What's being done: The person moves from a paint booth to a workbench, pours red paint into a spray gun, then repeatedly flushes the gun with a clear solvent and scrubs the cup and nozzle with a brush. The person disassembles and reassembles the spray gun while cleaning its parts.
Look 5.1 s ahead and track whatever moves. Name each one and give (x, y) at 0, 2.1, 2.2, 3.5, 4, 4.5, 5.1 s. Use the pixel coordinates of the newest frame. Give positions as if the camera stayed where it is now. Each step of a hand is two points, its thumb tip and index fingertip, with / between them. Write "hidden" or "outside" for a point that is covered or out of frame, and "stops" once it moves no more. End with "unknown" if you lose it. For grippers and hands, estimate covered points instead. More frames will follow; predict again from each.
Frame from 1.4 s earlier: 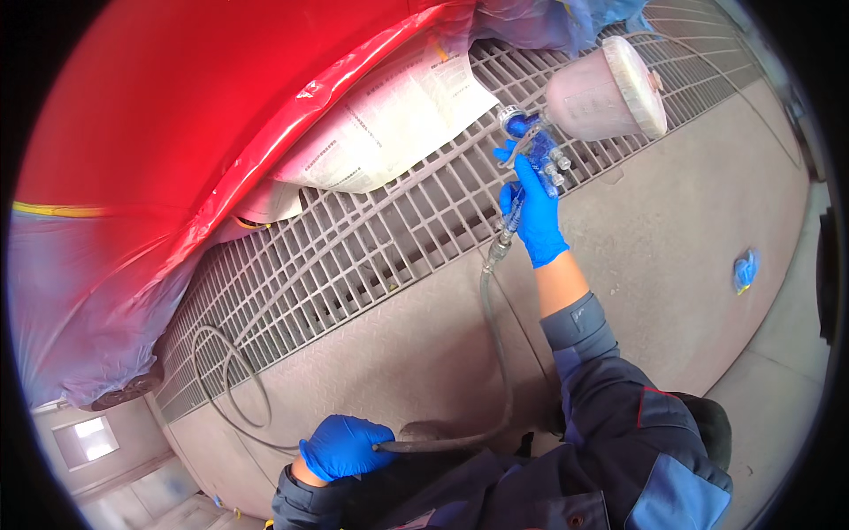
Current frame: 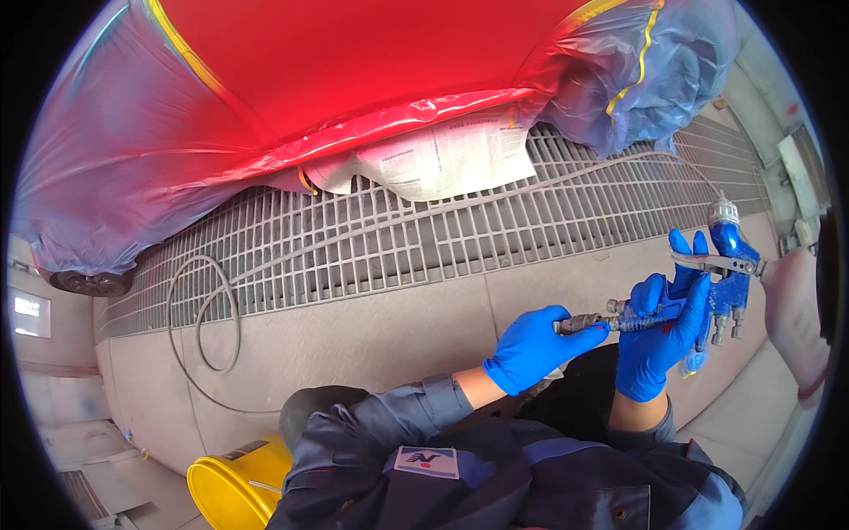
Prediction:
blue spray gun with plastic paint cup: (743, 285) (805, 383) hidden hidden hidden hidden hidden
right hand: (705, 281)/(695, 235) (781, 400)/(757, 435) (794, 403)/(769, 440) unknown

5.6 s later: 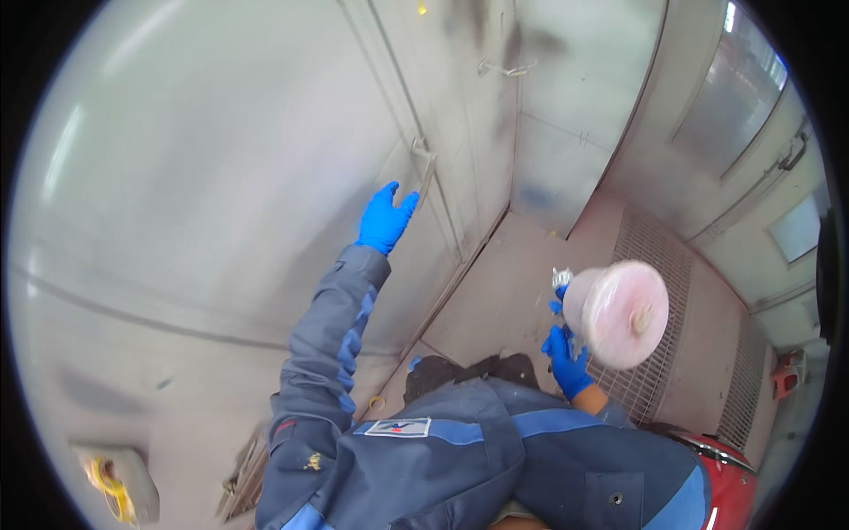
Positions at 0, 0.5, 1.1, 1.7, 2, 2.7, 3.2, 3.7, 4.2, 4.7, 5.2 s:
blue spray gun with plastic paint cup: (578, 305) (515, 254) (350, 161) (256, 186) (213, 206) (154, 293) (144, 305) (132, 321) (120, 313) (115, 347) (113, 392)
round white paint cup lid: (629, 315) (551, 262) (347, 151) (251, 173) (207, 203) (148, 305) (137, 313) (129, 328) (115, 317) (109, 356) (109, 402)
grey metal booth door: (265, 172) (203, 226) (156, 344) (161, 266) (161, 263) hidden hidden hidden hidden hidden hidden
white door with glass pane: hidden hidden (131, 310) (131, 310) (131, 310) (131, 310) (127, 312) (148, 277) (168, 240) (154, 256) hidden
left hand: (413, 195)/(396, 185) (322, 161)/(327, 174) (210, 296)/(209, 305) (169, 271)/(158, 277) (179, 256)/(172, 263) (150, 296)/(150, 304) (140, 302)/(143, 314) (128, 331)/(128, 331) (120, 312)/(118, 320) (114, 347)/(113, 355) (111, 392)/(113, 399)
right hand: (554, 332)/(548, 332) (515, 266)/(513, 266) (347, 175)/(341, 172) (258, 196)/(258, 195) (216, 212)/(217, 213) (157, 274)/(156, 285) (109, 329)/(112, 335) (142, 265)/(142, 269) (169, 216)/(172, 217) (152, 306)/(155, 307) (144, 329)/(145, 329)

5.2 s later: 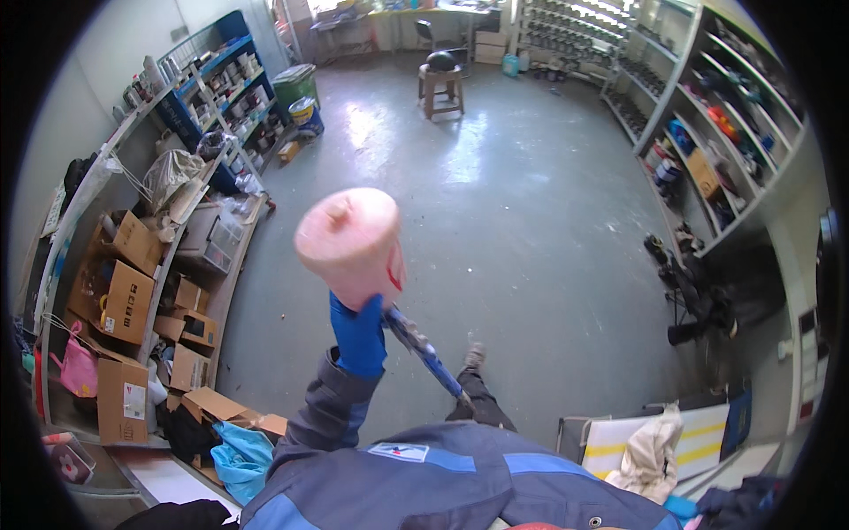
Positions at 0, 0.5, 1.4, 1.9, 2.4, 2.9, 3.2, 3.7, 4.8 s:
blue spray gun with plastic paint cup: (382, 299) (325, 119) (337, 21) (354, 24) (358, 25) (341, 23) (344, 19) (322, 20) (275, 36)
round white paint cup lid: (346, 224) (278, 93) (316, 8) (349, 18) (347, 5) (330, 7) (331, 5) (312, 8) (272, 20)
left hand: (371, 292)/(354, 266) (299, 113)/(313, 115) (324, 16)/(334, 17) (354, 21)/(343, 19) (349, 7)/outside (333, 7)/(331, 3) (333, 4)/(332, 1) (315, 8)/(310, 5) (273, 22)/(268, 22)
right hand: (587, 451)/(584, 452) (496, 130)/(492, 133) (394, 50)/(394, 50) (356, 30)/(353, 32) (362, 25)/(355, 25) (343, 22)/(339, 24) (341, 21)/(340, 22) (322, 20)/(319, 21) (278, 35)/(274, 36)

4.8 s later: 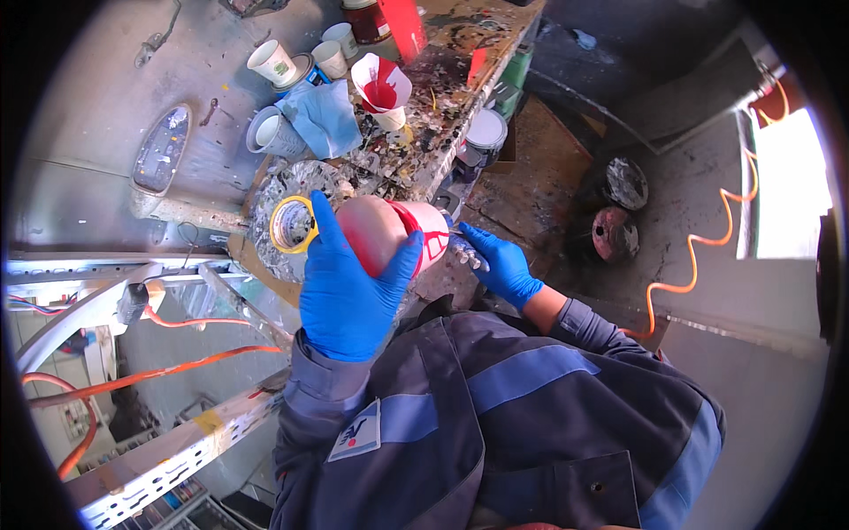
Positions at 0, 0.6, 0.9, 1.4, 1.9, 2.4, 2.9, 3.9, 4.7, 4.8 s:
blue spray gun with plastic paint cup: (432, 240) (497, 177) (521, 131) (497, 61) (500, 67) (470, 49) (452, 48) (419, 18) (400, 4) (399, 3)
round white paint cup lid: (370, 236) (326, 218) (364, 199) (381, 170) (385, 158) stops
left hand: (417, 250)/(316, 193) (279, 226)/(311, 194) (322, 208)/(341, 189) (359, 177)/(353, 174) (353, 103)/(337, 124) (358, 100)/(364, 115) (361, 98)/(370, 108) (365, 97)/(377, 113) stops
right hand: (468, 256)/(462, 228) (500, 205)/(493, 191) (525, 166)/(520, 150) (537, 91)/(526, 72) (540, 101)/(531, 82) (535, 65)/(527, 49) (520, 37)/(522, 33) outside outside outside

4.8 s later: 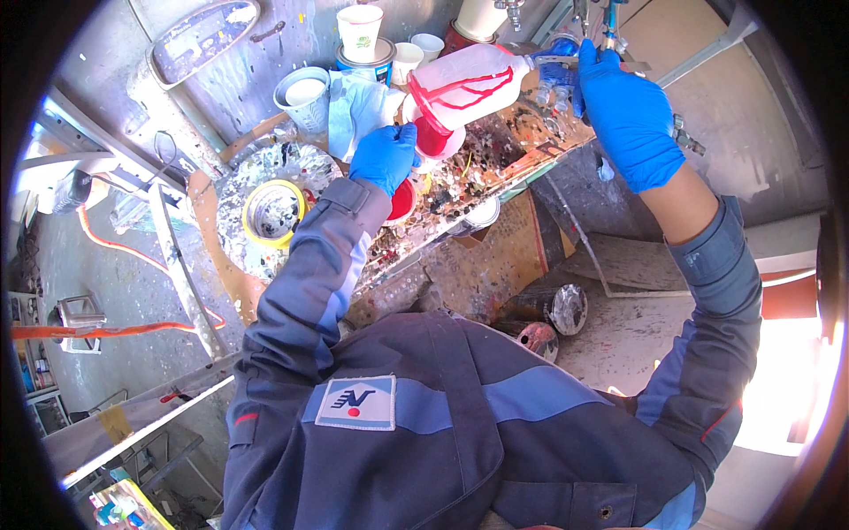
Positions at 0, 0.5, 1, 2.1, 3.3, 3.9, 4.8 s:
blue spray gun with plastic paint cup: (520, 70) (521, 68) (525, 70) (555, 175) (417, 286) (332, 379) outside
round white paint cup lid: (399, 200) (399, 200) (399, 200) (399, 193) (380, 375) (233, 516) outside
left hand: (411, 125)/(414, 144) (406, 121)/(408, 146) (406, 121)/(407, 146) (404, 227)/(385, 139) (396, 411)/(235, 378) outside/(210, 507) outside/(275, 527)
right hand: (601, 81)/(590, 41) (603, 80)/(593, 41) (604, 84)/(600, 54) (538, 229)/(535, 215) (436, 301)/(399, 278) (373, 370)/(340, 361) outside

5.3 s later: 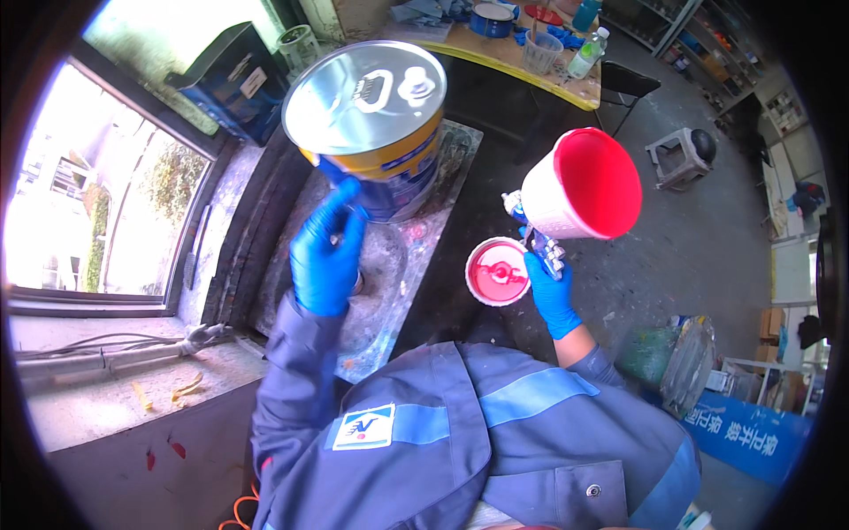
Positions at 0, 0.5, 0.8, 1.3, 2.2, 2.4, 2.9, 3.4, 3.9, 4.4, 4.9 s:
blue spray gun with plastic paint cup: (547, 207) (590, 182) (589, 165) (555, 148) (562, 139) (557, 139) (559, 152) (549, 177) (569, 204) (564, 222) (562, 225)
round white paint cup lid: (499, 272) (560, 222) (556, 206) (539, 193) (550, 189) (541, 188) (538, 196) (552, 214) (577, 237) (568, 258) (566, 261)
large blue and yellow solvent drum: (369, 130) (365, 130) (362, 126) (361, 127) (362, 129) (363, 128) (359, 127) (408, 135) (498, 145) (486, 151) (488, 153)
left hand: (359, 218)/(353, 192) (374, 81)/(364, 61) (398, 78)/(394, 85) (364, 69)/(372, 71) (393, 92)/(393, 94) (395, 87)/(398, 92) (349, 74)/(357, 71) (418, 78)/(441, 89) (539, 96)/(553, 114) (567, 132)/(561, 150) (563, 135)/(565, 152)
right hand: (525, 255)/(527, 240) (581, 210)/(580, 206) (579, 194)/(578, 186) (560, 180)/(560, 165) (568, 174)/(568, 158) (560, 175)/(561, 158) (558, 183)/(561, 169) (567, 207)/(572, 182) (587, 234)/(595, 210) (577, 252)/(586, 232) (574, 255)/(582, 236)

